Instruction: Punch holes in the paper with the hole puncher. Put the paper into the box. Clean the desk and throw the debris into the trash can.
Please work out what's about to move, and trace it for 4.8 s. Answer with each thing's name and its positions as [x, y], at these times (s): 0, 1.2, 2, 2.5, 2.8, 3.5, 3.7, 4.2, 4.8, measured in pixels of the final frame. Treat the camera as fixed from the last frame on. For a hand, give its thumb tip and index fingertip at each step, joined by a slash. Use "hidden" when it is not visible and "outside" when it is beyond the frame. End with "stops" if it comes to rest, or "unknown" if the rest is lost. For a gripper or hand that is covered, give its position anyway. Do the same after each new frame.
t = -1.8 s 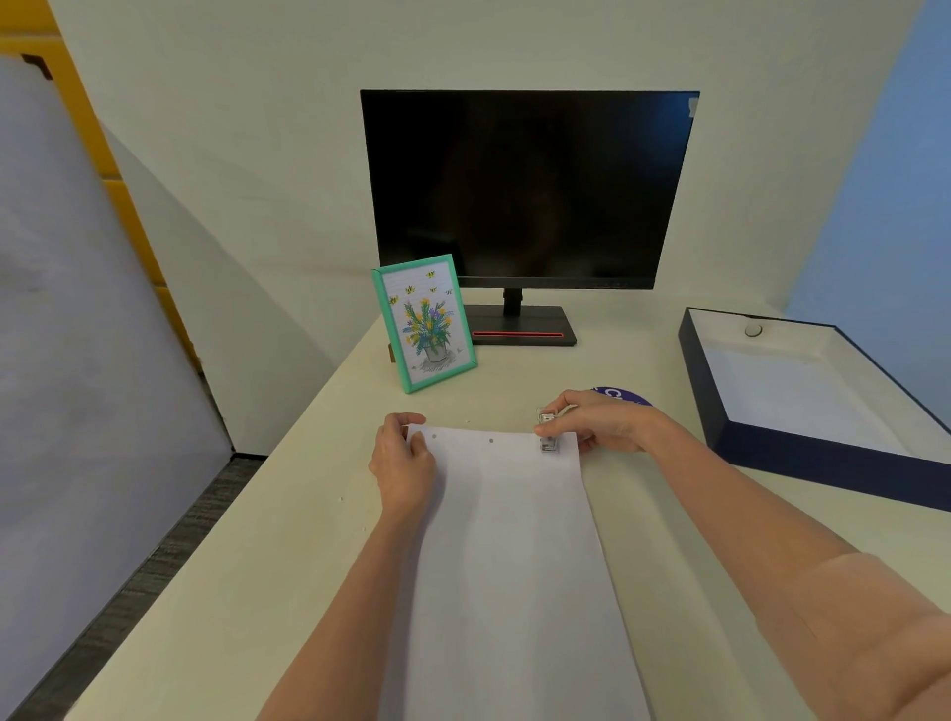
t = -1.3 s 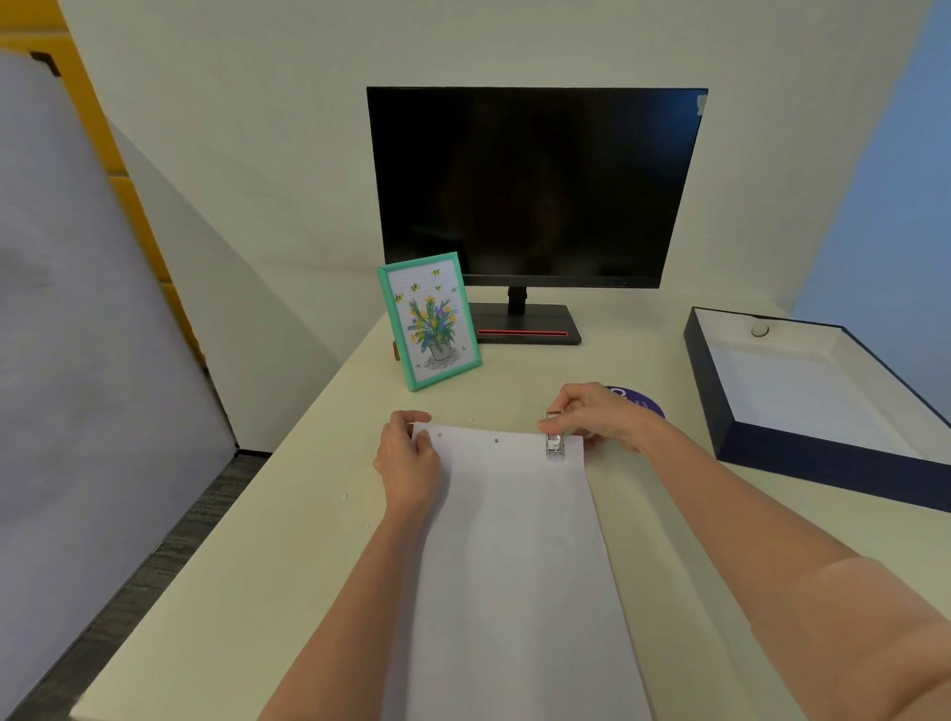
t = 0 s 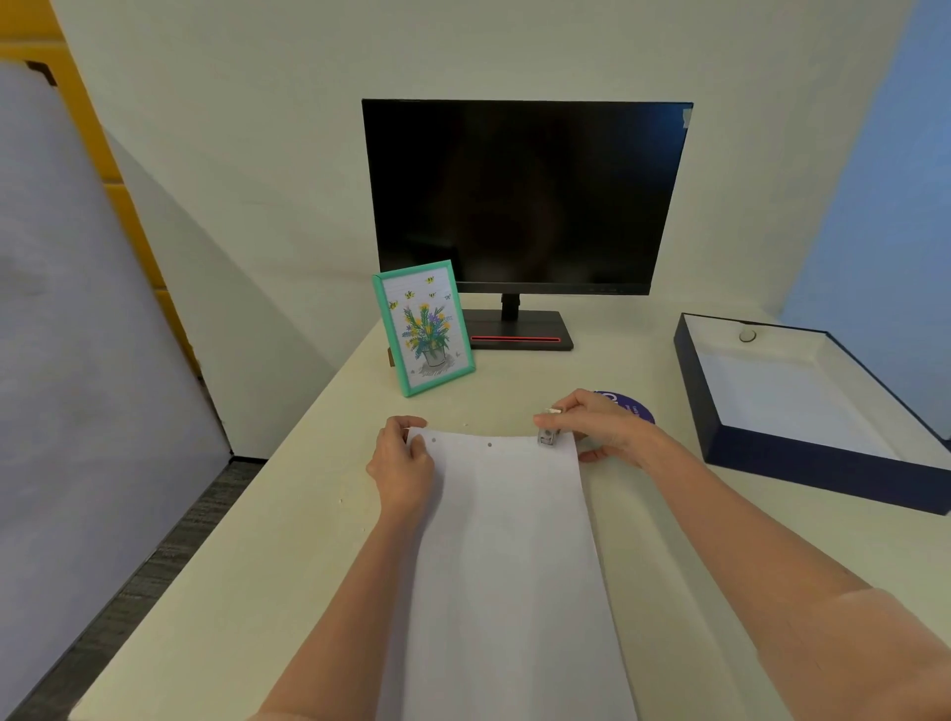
white paper sheets: [502, 572] [509, 512] [485, 432] [477, 429] [557, 405] [814, 379] [799, 395] [785, 400] [786, 402]
small metal hole puncher: [548, 430] hidden [661, 493] stops
left hand: [407, 444]/[421, 425] [432, 389]/[419, 387] [379, 382]/[374, 362] [388, 488]/[395, 485] [456, 427]/[465, 415] [736, 385]/[753, 378] [728, 401]/[739, 401] [757, 369]/[734, 351] [435, 453]/[417, 425]
right hand: [532, 421]/[551, 417] [593, 436]/[584, 414] [587, 398]/[579, 398] [575, 496]/[567, 452] [655, 483]/[640, 424] [917, 393]/[896, 386] [885, 409]/[867, 403] [846, 387]/[840, 381] [592, 517]/[597, 477]

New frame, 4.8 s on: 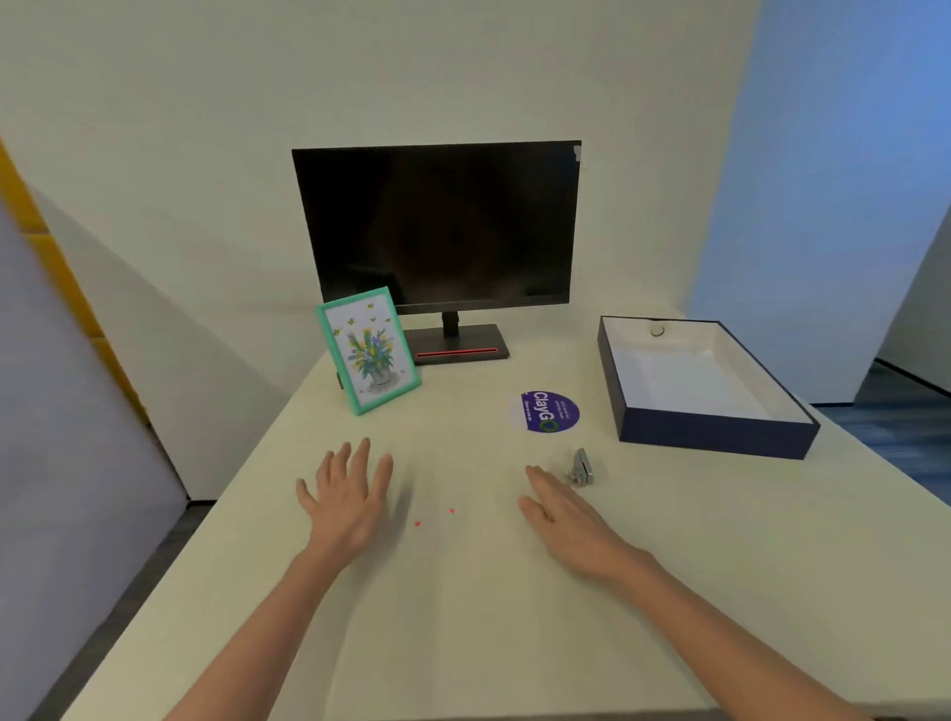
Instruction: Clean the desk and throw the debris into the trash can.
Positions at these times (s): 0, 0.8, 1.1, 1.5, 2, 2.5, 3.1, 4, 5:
small metal hole puncher: [580, 470] [586, 454] [598, 456] [614, 460] stops
left hand: [383, 459]/[366, 438] [370, 483]/[358, 462] [369, 482]/[358, 462] [367, 482]/[356, 462] [370, 480]/[360, 460] [408, 431]/[401, 416] [444, 518]/[454, 490] [391, 532]/[408, 518] [358, 535]/[354, 513]
right hand: [522, 496]/[527, 463] [563, 459]/[570, 455] [589, 459]/[590, 439] [479, 511]/[479, 479] [448, 431]/[459, 412] [423, 544]/[408, 501] [418, 448]/[414, 440] [363, 479]/[356, 490] [451, 527]/[458, 509]

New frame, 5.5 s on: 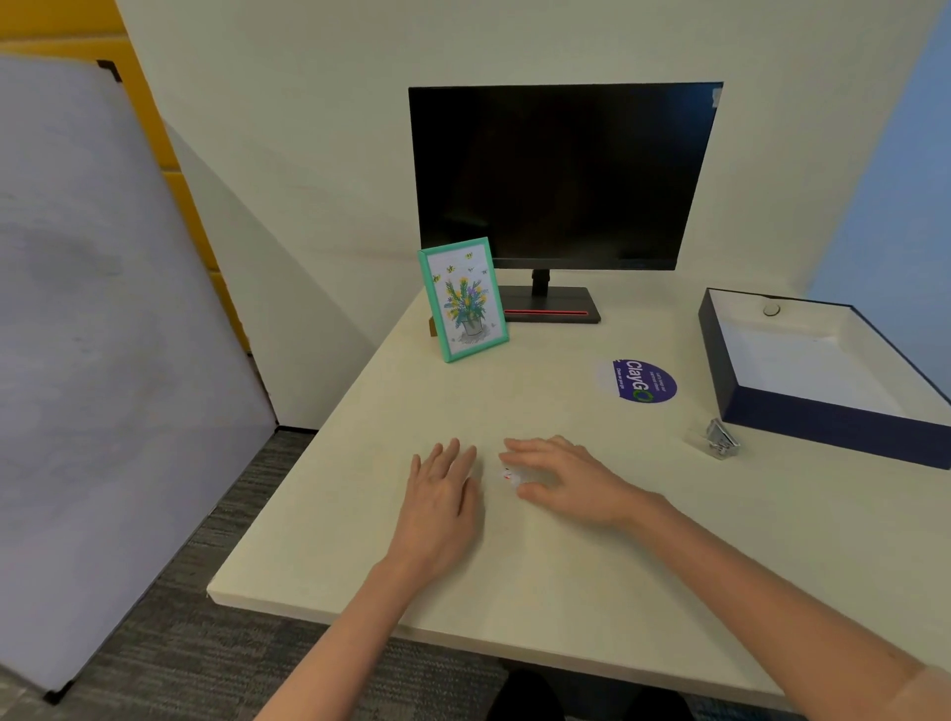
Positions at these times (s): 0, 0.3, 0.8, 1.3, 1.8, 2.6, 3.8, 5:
white and red paper scraps: [513, 477] [509, 477] [510, 478] [541, 450] [556, 451] [565, 453] outside outside
left hand: [467, 473]/[470, 436] [450, 464]/[460, 433] [458, 473]/[469, 447] [519, 475]/[533, 475] [517, 482]/[535, 487] [513, 481]/[522, 484] outside outside
right hand: [517, 484]/[498, 453] [517, 476]/[521, 491] [522, 471]/[514, 478] [544, 454]/[543, 442] [557, 452]/[557, 438] [564, 455]/[567, 443] outside outside

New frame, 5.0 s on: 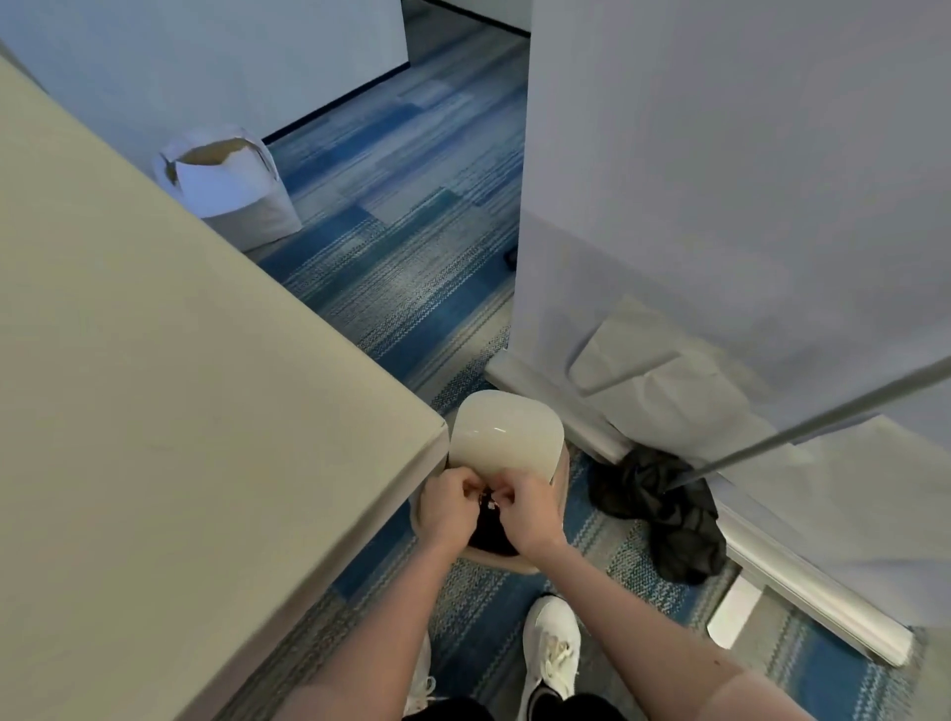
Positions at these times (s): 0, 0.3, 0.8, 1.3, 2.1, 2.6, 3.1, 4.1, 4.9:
white trash can swing lid: [505, 442] [508, 440] [509, 450] [474, 456] [474, 456] hidden hidden hidden hidden
left hand: [472, 489]/[488, 486] [467, 489]/[483, 492] [474, 490]/[482, 490] [691, 425]/[660, 435] unknown
right hand: [507, 497]/[486, 491] [511, 496]/[491, 490] [504, 497]/[494, 492] [712, 341]/[731, 313] unknown

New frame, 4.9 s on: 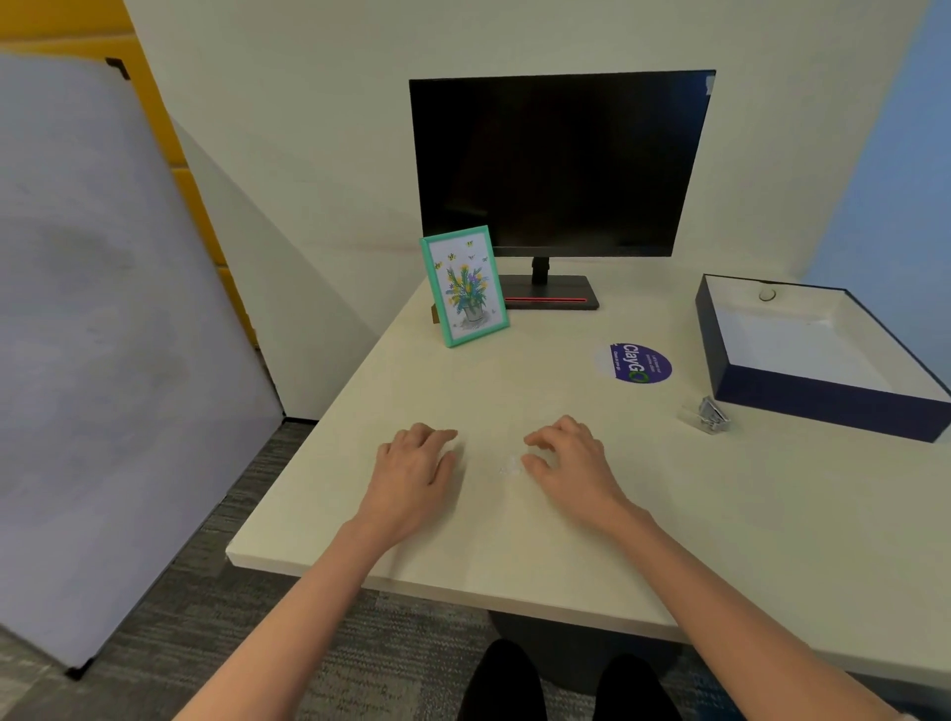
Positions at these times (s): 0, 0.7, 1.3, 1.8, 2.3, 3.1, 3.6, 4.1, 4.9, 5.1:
small white paper scraps: [514, 467] [508, 474] [516, 482] [522, 488] [510, 484] [524, 481] [536, 472] [543, 458] [884, 446] outside
left hand: [452, 447]/[454, 430] [456, 448]/[467, 431] [486, 459]/[496, 439] [520, 498]/[517, 459] [492, 474]/[500, 465] [521, 486]/[514, 468] [523, 478]/[539, 480] [511, 487]/[523, 485] [850, 445]/[871, 439] outside
right hand: [525, 451]/[525, 436] [519, 469]/[501, 445] [525, 472]/[513, 442] [537, 497]/[529, 454] [507, 490]/[517, 481] [528, 461]/[534, 466] [539, 446]/[544, 451] [547, 436]/[548, 440] [901, 445]/[894, 456] outside

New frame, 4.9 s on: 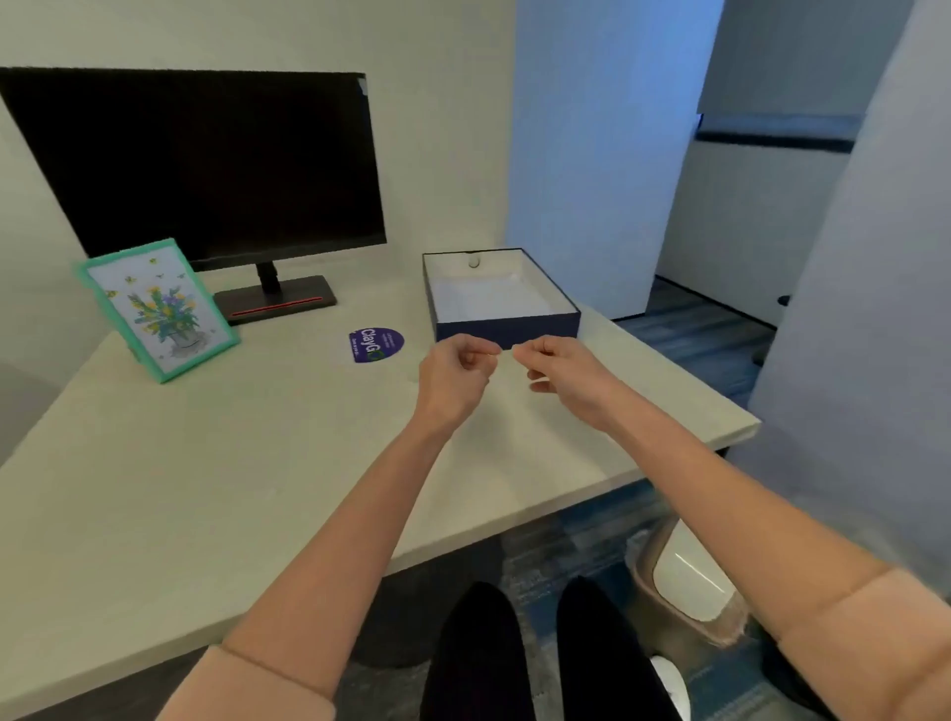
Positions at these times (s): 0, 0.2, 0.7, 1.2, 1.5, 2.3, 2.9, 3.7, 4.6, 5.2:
small white paper scraps: [507, 352] [657, 355] [796, 473] [707, 546] [699, 558] hidden hidden hidden hidden hidden
white trash can swing lid: [692, 572] [692, 572] [692, 572] [692, 572] [703, 556] [713, 544] [716, 541] [750, 524] hidden hidden
left hand: [487, 358]/[498, 350] [640, 360]/[649, 353] [780, 490]/[786, 488] [694, 549]/[698, 549] [693, 555]/[697, 556] [685, 548]/[692, 552] [690, 544]/[693, 549] [833, 480]/[834, 479] [261, 394]/[275, 390] [168, 513]/[182, 492]
right hand: [511, 348]/[511, 357] [659, 349]/[659, 358] [801, 455]/[809, 465] [717, 542]/[718, 548] [705, 560]/[707, 564] [710, 564]/[700, 550] [707, 561]/[701, 553] [837, 422]/[830, 417] [362, 440]/[345, 423] [260, 528]/[270, 476]

